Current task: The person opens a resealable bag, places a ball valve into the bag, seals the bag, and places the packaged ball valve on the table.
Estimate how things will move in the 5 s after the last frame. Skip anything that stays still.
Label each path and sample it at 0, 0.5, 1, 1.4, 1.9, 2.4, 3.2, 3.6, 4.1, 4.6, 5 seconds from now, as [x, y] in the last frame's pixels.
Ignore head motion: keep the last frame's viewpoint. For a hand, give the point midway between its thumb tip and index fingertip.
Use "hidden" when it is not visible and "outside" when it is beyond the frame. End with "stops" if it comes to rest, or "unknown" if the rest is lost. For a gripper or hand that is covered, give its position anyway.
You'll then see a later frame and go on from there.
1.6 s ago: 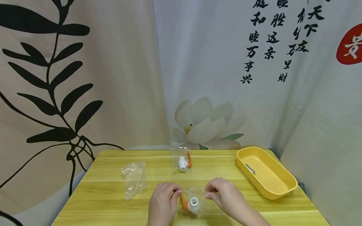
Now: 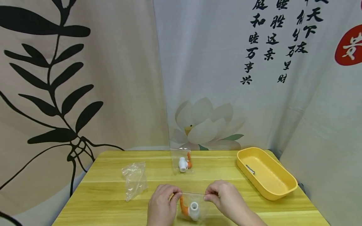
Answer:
clear bag containing a white ball valve with orange handle: [192, 208] [191, 209] [193, 208] [193, 209] [194, 208] [193, 209] [194, 210] [195, 212] [197, 213] stops
left hand: [179, 192] [179, 192] [180, 193] [181, 193] [182, 193] [182, 194] [183, 196] [184, 196] [186, 199] [190, 201] [191, 201]
right hand: [201, 198] [198, 198] [200, 196] [196, 198] [197, 197] [195, 198] [193, 199] [191, 200] [191, 202] stops

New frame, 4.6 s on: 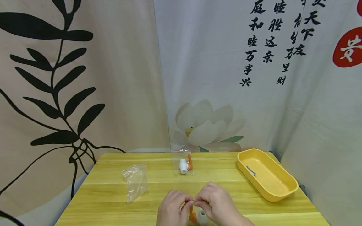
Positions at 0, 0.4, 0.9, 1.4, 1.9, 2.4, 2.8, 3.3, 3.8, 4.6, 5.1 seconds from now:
clear bag containing a white ball valve with orange handle: [200, 214] [200, 215] [197, 214] [194, 213] [192, 212] [190, 212] [191, 212] [193, 211] [194, 210] [197, 210] [197, 208]
left hand: [190, 201] [192, 202] [188, 200] [186, 198] [183, 197] [181, 197] [184, 199] [189, 206] [189, 205] [189, 212] [188, 209]
right hand: [190, 203] [190, 203] [192, 204] [195, 203] [199, 202] [199, 201] [199, 200] [200, 198] [202, 199] [204, 198] [211, 197]

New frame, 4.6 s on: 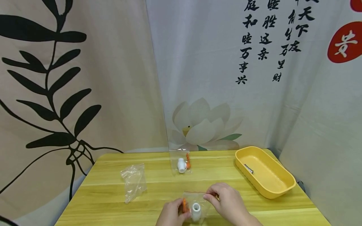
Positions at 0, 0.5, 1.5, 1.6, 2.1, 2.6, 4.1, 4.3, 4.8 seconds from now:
clear bag containing a white ball valve with orange handle: [195, 208] [195, 206] [176, 196] [174, 195] [165, 181] [160, 173] [160, 167] stops
empty clear resealable bag: [134, 183] [134, 183] [134, 183] [134, 183] [134, 183] [130, 179] [124, 176] stops
left hand: [187, 211] [186, 208] [168, 195] [167, 194] [157, 182] [153, 175] [150, 169] stops
right hand: [201, 197] [208, 196] [219, 204] [220, 204] [223, 206] [226, 208] [223, 208] stops

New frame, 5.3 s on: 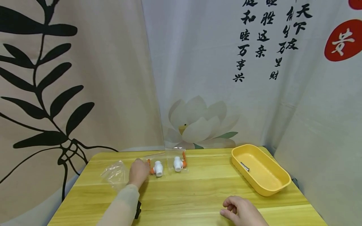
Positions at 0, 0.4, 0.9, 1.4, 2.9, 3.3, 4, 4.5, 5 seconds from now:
empty clear resealable bag: [117, 176] [117, 176] [117, 178] [126, 178] [140, 191] [167, 198] [189, 220] [192, 213] [191, 211]
left hand: [142, 164] [124, 162] [108, 168] [110, 169] [132, 178] [163, 191] [185, 205] [185, 209] [189, 208]
right hand: [218, 210] [218, 210] [217, 211] [218, 212] [215, 212] [205, 212] [185, 207] [186, 210] [185, 212]

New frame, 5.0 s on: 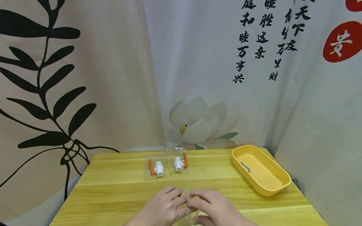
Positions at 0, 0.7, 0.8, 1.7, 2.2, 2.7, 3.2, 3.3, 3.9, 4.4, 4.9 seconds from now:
empty clear resealable bag: [191, 210] [196, 214] [195, 213] [193, 207] [193, 204] [193, 205] [193, 205] [192, 206] [190, 204] [191, 201] [193, 206]
left hand: [189, 207] [185, 225] outside [184, 216] [182, 215] [183, 218] [181, 217] [182, 218] [185, 218] [188, 214] [190, 216]
right hand: [185, 211] [197, 210] [197, 212] [200, 216] [198, 207] [200, 210] [199, 207] [197, 210] [194, 209] [196, 204] [197, 207]

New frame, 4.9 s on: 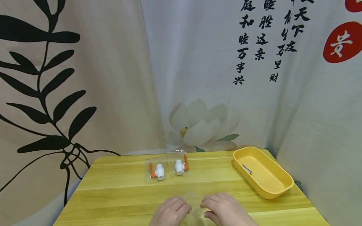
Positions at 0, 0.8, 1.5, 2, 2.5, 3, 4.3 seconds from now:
empty clear resealable bag: [195, 210] [187, 208] [184, 207] stops
left hand: [191, 220] [187, 219] [183, 220] [184, 220] [185, 219] [185, 220] [182, 211]
right hand: [199, 211] [205, 205] [260, 167] [254, 176] [250, 178] [250, 177] [254, 175]

